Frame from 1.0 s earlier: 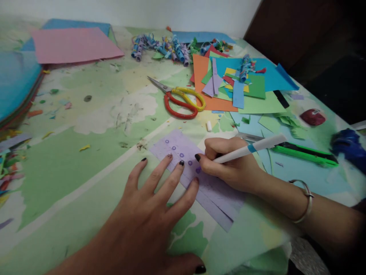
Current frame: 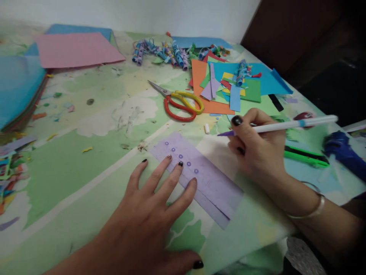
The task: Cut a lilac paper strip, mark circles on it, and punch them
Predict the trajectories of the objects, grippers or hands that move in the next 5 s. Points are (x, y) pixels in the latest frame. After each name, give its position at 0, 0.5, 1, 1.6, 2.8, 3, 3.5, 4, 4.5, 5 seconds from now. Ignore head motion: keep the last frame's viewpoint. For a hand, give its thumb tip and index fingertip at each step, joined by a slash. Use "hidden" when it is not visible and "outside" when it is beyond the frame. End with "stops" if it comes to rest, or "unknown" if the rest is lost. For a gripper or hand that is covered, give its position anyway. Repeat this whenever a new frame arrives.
white marker with purple tip: (277, 127) (273, 175) (257, 170) (257, 171) (262, 172) stops
left hand: (197, 254)/(198, 185) (187, 247)/(201, 187) (186, 247)/(203, 188) unknown
right hand: (231, 121)/(244, 135) (221, 172)/(240, 176) (215, 169)/(239, 177) (216, 169)/(241, 178) (221, 172)/(247, 179) stops

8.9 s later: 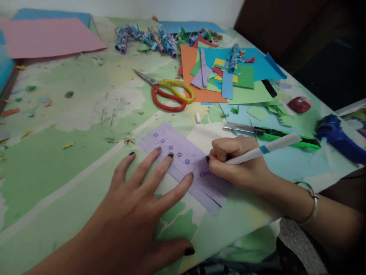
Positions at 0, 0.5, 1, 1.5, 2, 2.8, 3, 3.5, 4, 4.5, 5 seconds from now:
white marker with purple tip: (252, 154) (271, 148) (292, 264) (291, 270) (285, 265) (347, 224) (270, 162) (265, 181) (270, 177) stops
left hand: (182, 230)/(193, 179) (181, 233)/(193, 179) (182, 235)/(194, 178) (189, 248)/(195, 179) (194, 241)/(198, 181) (229, 251)/(221, 200) (227, 246)/(220, 200) (217, 239)/(223, 201) (206, 233)/(223, 201) (211, 234)/(224, 201) (213, 233)/(223, 200)
right hand: (212, 162)/(238, 163) (217, 147)/(239, 157) (240, 258)/(229, 226) (232, 239)/(232, 227) (234, 233)/(227, 225) (283, 209)/(265, 191) (255, 189)/(239, 180) (227, 181)/(246, 184) (229, 176)/(258, 186) stops

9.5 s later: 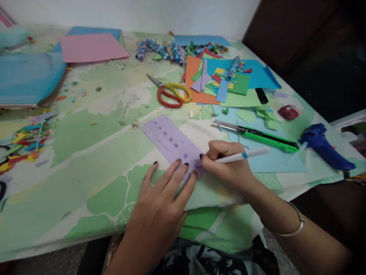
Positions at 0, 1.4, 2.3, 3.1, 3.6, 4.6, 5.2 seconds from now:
white marker with purple tip: (234, 157) (233, 159) (233, 160) (235, 155) (236, 158) (234, 158) (247, 149)
right hand: (204, 157)/(223, 163) (201, 159)/(220, 166) (201, 160)/(219, 166) (203, 155)/(222, 162) (204, 158)/(222, 165) (202, 159)/(220, 166) (210, 143)/(227, 153)

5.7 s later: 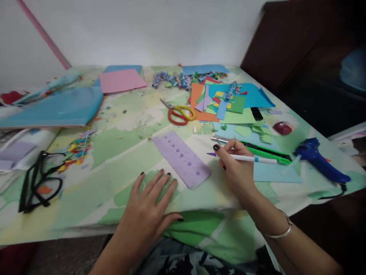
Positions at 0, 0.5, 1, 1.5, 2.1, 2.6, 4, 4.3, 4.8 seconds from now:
white marker with purple tip: (243, 158) (256, 158) (253, 145) (247, 145) (245, 147) (244, 149) (187, 97) stops
small white marker cap: (194, 130) (194, 130) (194, 130) (197, 134) (202, 146) (210, 147) hidden hidden hidden
green utility knife: (254, 150) (254, 150) (254, 150) (254, 150) (254, 150) (254, 150) (254, 150) (245, 149) (204, 127)
narrow lilac paper strip: (169, 160) (162, 158) (136, 151) stops
left hand: (180, 208)/(177, 182) (186, 216)/(186, 181) (180, 142)/(177, 138) (202, 134)/(201, 126) (201, 144)/(204, 146) (208, 146)/(209, 148) (182, 98)/(178, 93) (165, 117)/(163, 112) (163, 127)/(160, 126)
right hand: (216, 146)/(225, 156) (240, 142)/(232, 145) (237, 144)/(233, 141) (238, 143)/(229, 138) (235, 146)/(224, 141) (233, 148)/(224, 145) (238, 149)/(233, 139) (249, 149)/(248, 145) (200, 107)/(196, 113)

